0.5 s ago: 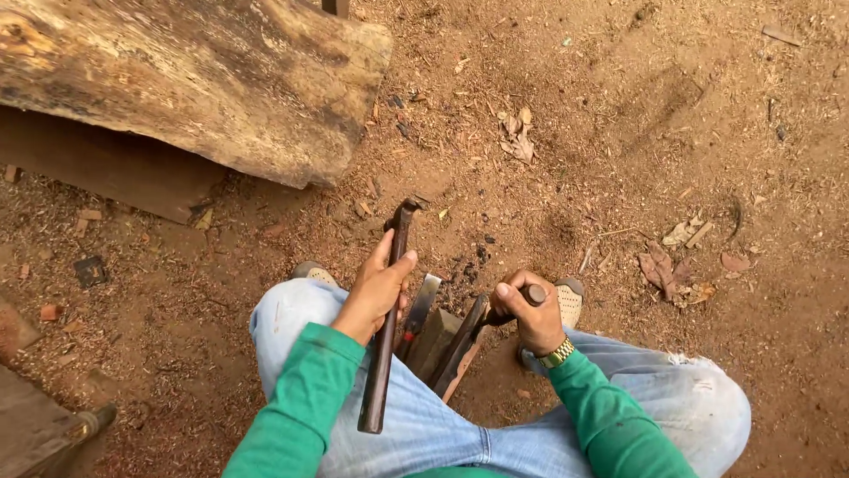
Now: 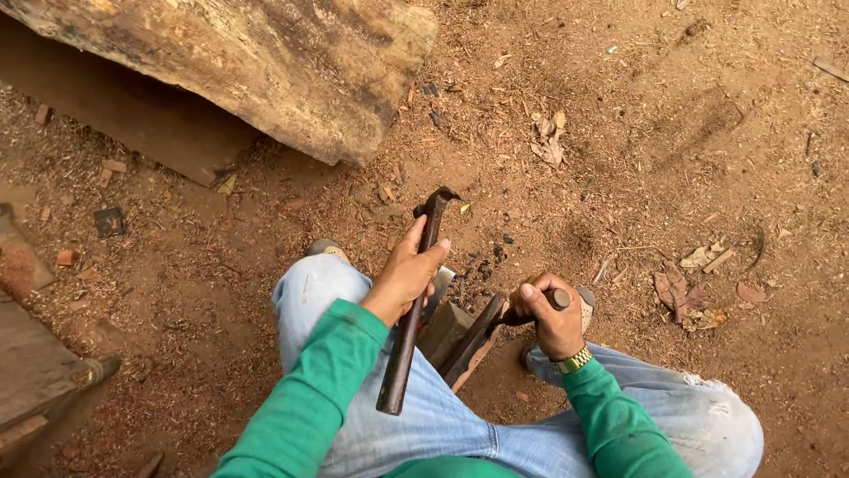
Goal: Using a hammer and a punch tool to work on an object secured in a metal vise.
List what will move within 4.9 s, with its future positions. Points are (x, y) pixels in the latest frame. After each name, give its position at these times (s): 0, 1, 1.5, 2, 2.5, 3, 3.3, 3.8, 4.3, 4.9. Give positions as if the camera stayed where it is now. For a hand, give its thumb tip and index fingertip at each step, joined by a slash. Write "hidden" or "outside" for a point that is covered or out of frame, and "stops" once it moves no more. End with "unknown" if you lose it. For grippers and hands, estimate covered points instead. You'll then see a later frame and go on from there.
claw hammer with dark handle: (414, 295) (426, 278) (429, 278) (497, 287) (540, 268) (494, 309) (483, 313) (511, 290) (502, 312) (413, 278)
dark punch tool with round top: (541, 305) (541, 300) (527, 303) hidden hidden hidden hidden hidden hidden (557, 279)
left hand: (448, 243)/(426, 216) (462, 244)/(442, 214) (464, 250)/(454, 214) (490, 308)/(516, 258) (530, 295)/(554, 235) (481, 335)/(510, 284) (474, 337)/(501, 288) (509, 317)/(534, 264) (493, 341)/(521, 289) (451, 235)/(449, 237)
right hand: (527, 288)/(533, 301) (522, 282)/(525, 296) (506, 286)/(512, 300) (494, 304)/(494, 297) (491, 294)/(495, 297) (478, 306)/(485, 313) (473, 312)/(483, 318) (491, 292)/(496, 301) (487, 304)/(497, 312) (530, 272)/(535, 285)

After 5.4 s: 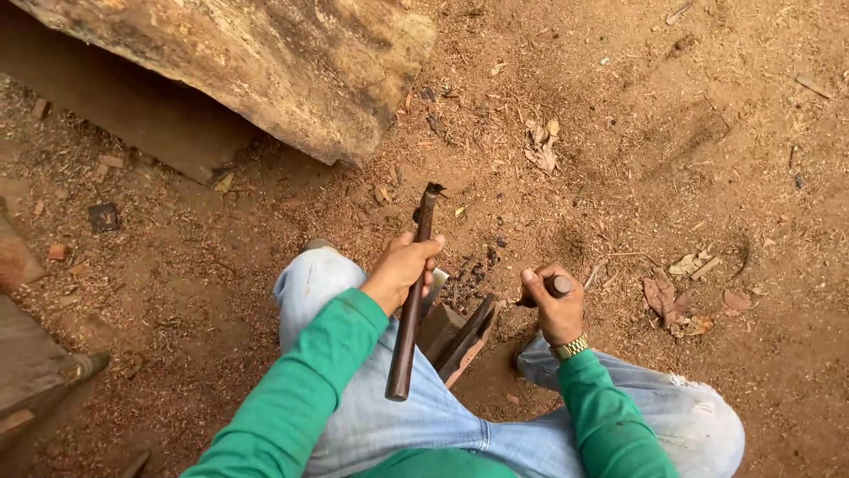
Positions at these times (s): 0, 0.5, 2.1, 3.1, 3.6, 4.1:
claw hammer with dark handle: (415, 285) (424, 289) (434, 288) hidden hidden (243, 398)
dark punch tool with round top: (548, 289) (540, 290) (446, 305) hidden hidden hidden
angled wooden board with black layer: (468, 343) (468, 343) (468, 343) (552, 299) (699, 166) (585, 395)
left hand: (443, 239)/(432, 245) (452, 255)/(438, 252) (453, 284)/(445, 280) unknown
right hand: (528, 274)/(532, 285) (511, 276)/(518, 286) (494, 321)/(516, 336) (512, 290)/(540, 244) (560, 210)/(551, 94) (580, 431)/(531, 373)

